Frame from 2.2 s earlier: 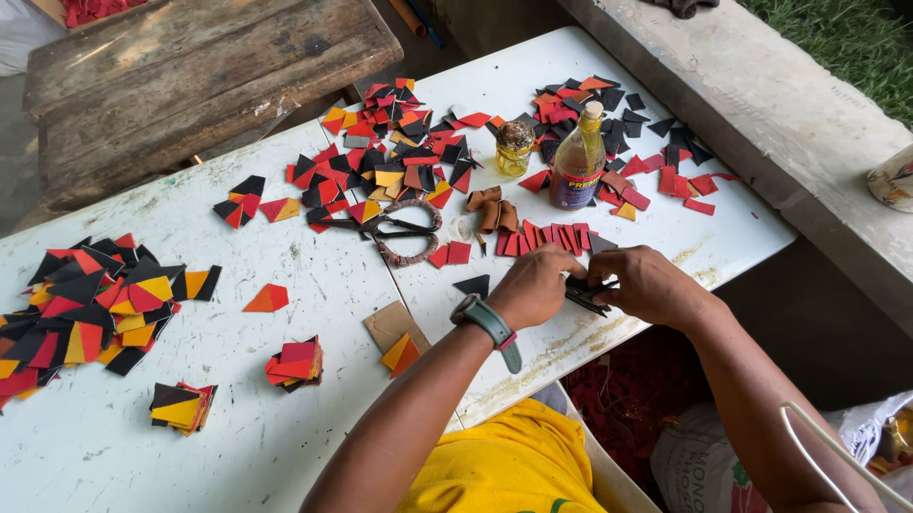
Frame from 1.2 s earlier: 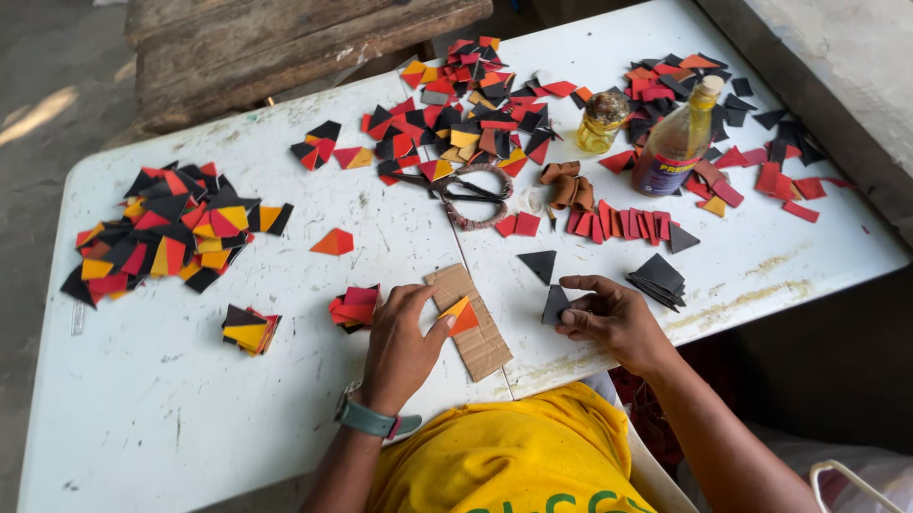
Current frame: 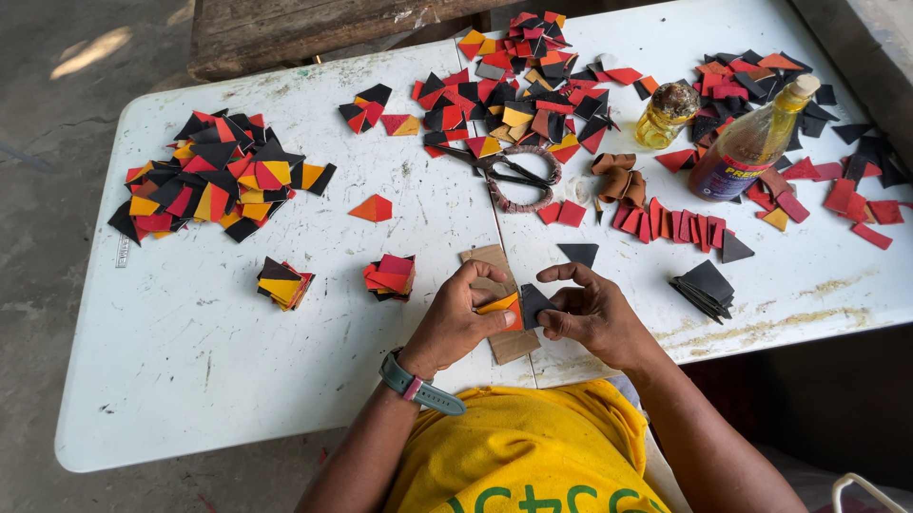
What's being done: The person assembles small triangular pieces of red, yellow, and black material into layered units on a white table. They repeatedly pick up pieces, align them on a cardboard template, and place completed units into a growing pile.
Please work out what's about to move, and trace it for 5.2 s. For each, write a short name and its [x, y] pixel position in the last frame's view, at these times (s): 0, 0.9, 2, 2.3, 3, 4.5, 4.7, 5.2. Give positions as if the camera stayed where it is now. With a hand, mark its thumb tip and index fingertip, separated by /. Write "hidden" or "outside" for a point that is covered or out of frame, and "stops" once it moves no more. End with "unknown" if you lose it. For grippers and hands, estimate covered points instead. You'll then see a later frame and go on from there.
yellow and orange joined piece: [501, 312] [479, 297] [500, 308] [487, 312] stops
stack of black pieces: [703, 291] [703, 291] [703, 291] [703, 291] [703, 291] [711, 289] [711, 293] [727, 291]
black triangular piece: [535, 305] [505, 287] [603, 292] stops
left hand: [511, 316]/[501, 280] [486, 317]/[472, 267] [495, 306]/[489, 298] [483, 302]/[474, 300] [484, 310]/[477, 299] [645, 266]/[662, 242] [686, 267]/[708, 229] [695, 305]/[712, 284]
right hand: [543, 320]/[540, 281] [529, 352]/[534, 300] [601, 288]/[605, 255] [535, 365]/[525, 339] [530, 366]/[523, 343] [713, 286]/[720, 268] [713, 288]/[721, 274] [750, 301]/[758, 289]

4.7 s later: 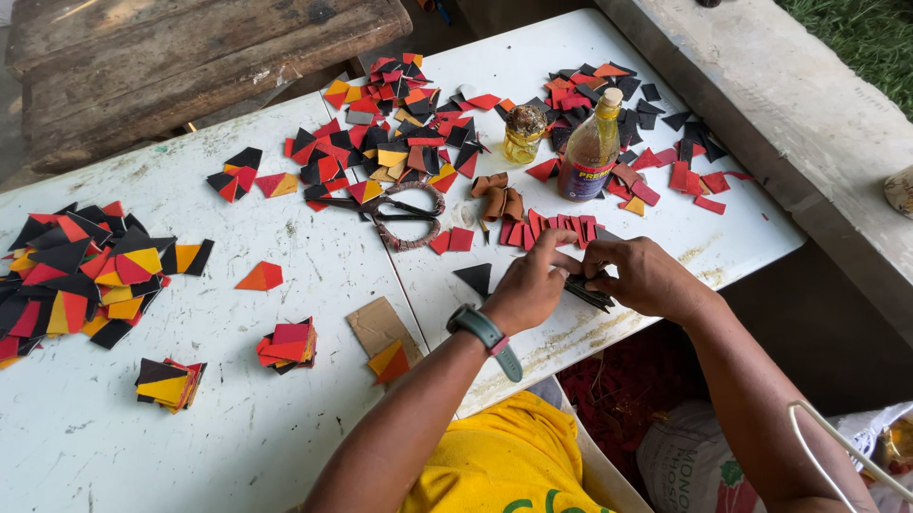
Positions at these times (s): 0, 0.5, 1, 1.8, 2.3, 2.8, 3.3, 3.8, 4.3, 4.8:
black trapezoid piece: hidden hidden [564, 279] [483, 297] [442, 307] stops
small gray-black piece: hidden hidden hidden hidden [625, 290] [544, 297] [412, 288] [405, 279] [414, 296] [424, 316]
left hand: [560, 274]/[569, 237] [577, 307]/[587, 285] [553, 283]/[551, 250] [509, 283]/[519, 259] [569, 308]/[581, 280] [534, 296]/[530, 283] [399, 282]/[398, 277] [400, 273]/[393, 251] [399, 271]/[391, 266] [410, 311]/[402, 283]
right hand: [587, 289]/[590, 274] [617, 294]/[620, 282] [583, 267]/[574, 256] [600, 291]/[602, 282] [620, 296]/[618, 286] [564, 314]/[562, 277] [631, 258]/[613, 241] [629, 246]/[625, 224] [505, 278]/[503, 262] [440, 318]/[442, 294]

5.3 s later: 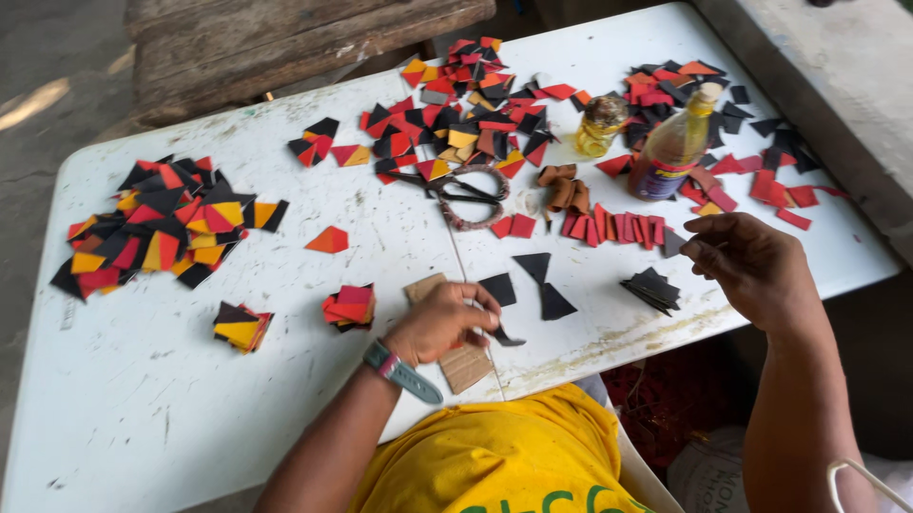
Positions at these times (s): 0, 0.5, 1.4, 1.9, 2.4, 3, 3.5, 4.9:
stack of black pieces: [652, 291] [649, 290] [649, 294] [649, 293] [637, 269] [619, 310] [615, 310] hidden
small gray-black piece: [505, 336] [466, 253] [474, 245] stops
long black tapered piece: hidden hidden hidden [684, 303] [706, 297] [652, 320] [651, 335] [515, 330]
narrow black strip: hidden hidden hidden hidden hidden hidden [586, 278] [484, 298]
left hand: [493, 316]/[494, 313] [459, 242]/[457, 241] [640, 279]/[633, 269] [640, 283]/[639, 273] [624, 256]/[619, 247] [612, 288]/[612, 283] [574, 272]/[569, 265] [471, 276]/[471, 271]
right hand: [692, 250]/[688, 233] [655, 286]/[638, 263] [670, 307]/[664, 280] [682, 304]/[673, 268] [696, 299]/[688, 267] [649, 323]/[642, 272] [646, 346]/[618, 289] [575, 306]/[568, 281]

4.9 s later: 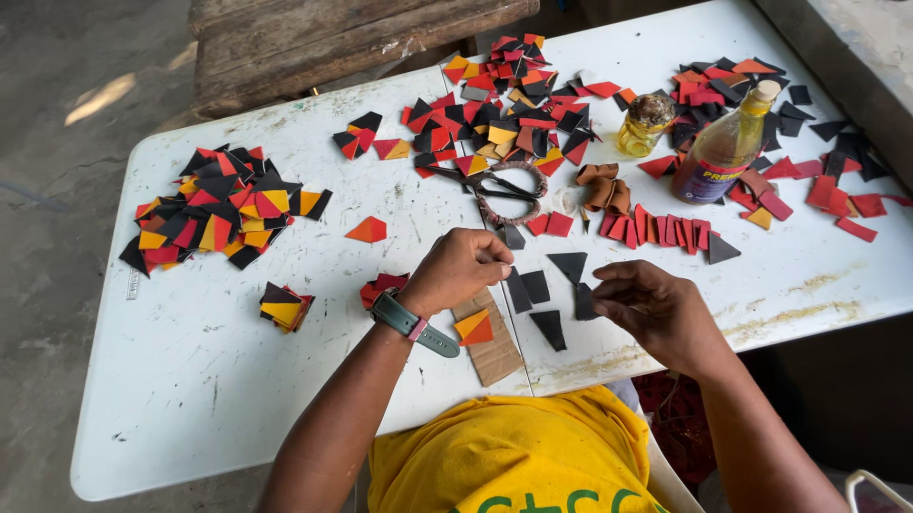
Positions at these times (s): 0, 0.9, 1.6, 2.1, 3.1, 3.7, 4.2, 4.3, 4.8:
yellow and orange joined piece: [475, 328] [475, 328] [475, 328] [450, 326] [443, 319] stops
stack of black pieces: hidden [659, 314] [659, 314] [659, 314] [659, 314] [626, 314] [501, 317] [504, 320] [503, 309]
narrow black strip: [518, 291] [499, 320] [490, 262] stops
cardboard template: [484, 328] [481, 332] [474, 325] [442, 324] [451, 296] stops
left hand: [505, 268]/[506, 263] [495, 299]/[496, 291] [479, 238]/[472, 234] [444, 335]/[447, 332] [386, 292]/[365, 246] [476, 326]/[474, 290] [493, 308]/[517, 290] [491, 309]/[512, 295] [499, 296]/[520, 296]
right hand: [611, 303]/[605, 278] [523, 385]/[499, 349] [514, 386]/[488, 341] [496, 377]/[463, 343] [715, 283]/[709, 251] [614, 329]/[614, 295] [517, 328]/[520, 290] [515, 331]/[515, 287] [526, 323]/[525, 309]

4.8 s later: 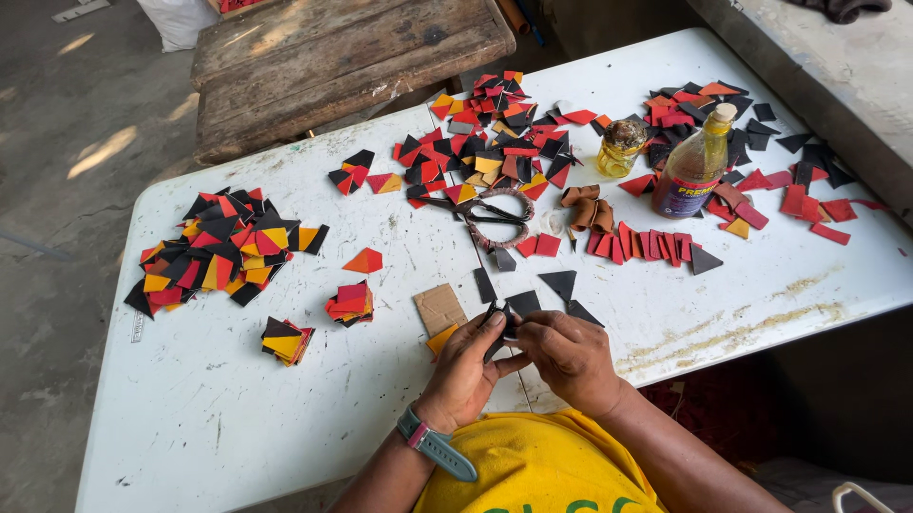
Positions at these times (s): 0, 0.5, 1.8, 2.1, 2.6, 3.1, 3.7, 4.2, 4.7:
stack of black pieces: [499, 328] [495, 328] [496, 315] [507, 313] [489, 317] [514, 318] [496, 314] [520, 329] [532, 324]
pointed black triangle: hidden hidden hidden hidden hidden hidden [568, 331] [634, 344] hidden
left hand: [493, 315]/[514, 314] [493, 315]/[502, 315] [525, 319]/[520, 323] [538, 323]/[527, 323] [483, 296]/[500, 295] [505, 310]/[517, 299] [492, 308]/[503, 297] [513, 323]/[518, 304] [522, 316]/[525, 301]
right hand: [521, 340]/[519, 326] [552, 320]/[554, 315] [611, 286]/[597, 249] [579, 303]/[576, 281] [636, 306]/[628, 282] [606, 309]/[611, 287] [583, 326]/[589, 298] [626, 322]/[618, 296] [549, 333]/[549, 314]

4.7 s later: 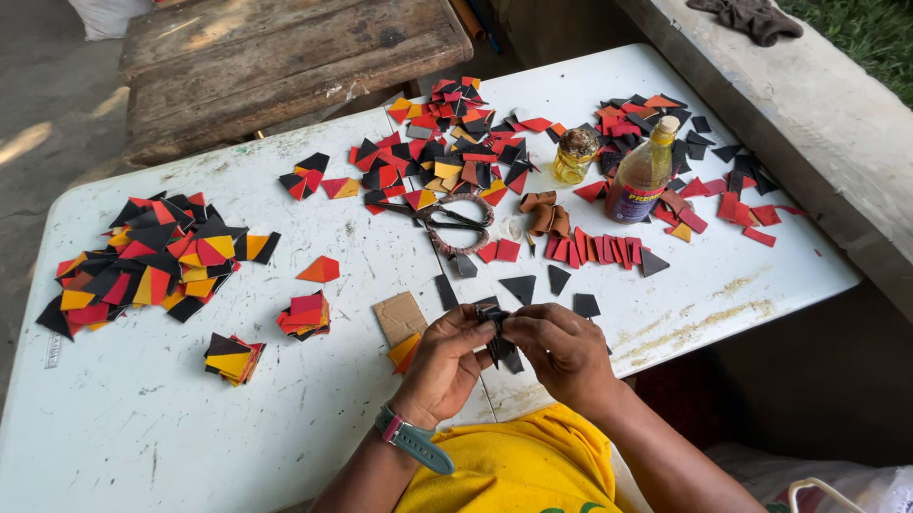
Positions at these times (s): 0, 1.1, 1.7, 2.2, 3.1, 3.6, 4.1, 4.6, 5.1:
stack of black pieces: [494, 331] [475, 333] [471, 334] [459, 352] hidden hidden hidden hidden hidden
small black wedge piece: hidden hidden [550, 365] [543, 367] [530, 370] stops
black triangular piece: hidden hidden hidden hidden [410, 344] [391, 285] [389, 272] stops
left hand: [483, 323]/[486, 308] [458, 317]/[472, 313] [463, 324]/[480, 318] [448, 335]/[465, 333] [394, 334]/[400, 322] [388, 269]/[389, 261] [376, 288]/[360, 263] [405, 375]/[377, 324] [403, 379]/[360, 317]
right hand: [511, 340]/[511, 322] [492, 343]/[494, 325] [539, 347]/[531, 316] [479, 360]/[478, 353] [460, 282]/[462, 259] [464, 332]/[459, 320] [459, 339]/[455, 329] [438, 444]/[413, 391] [511, 445]/[485, 428]

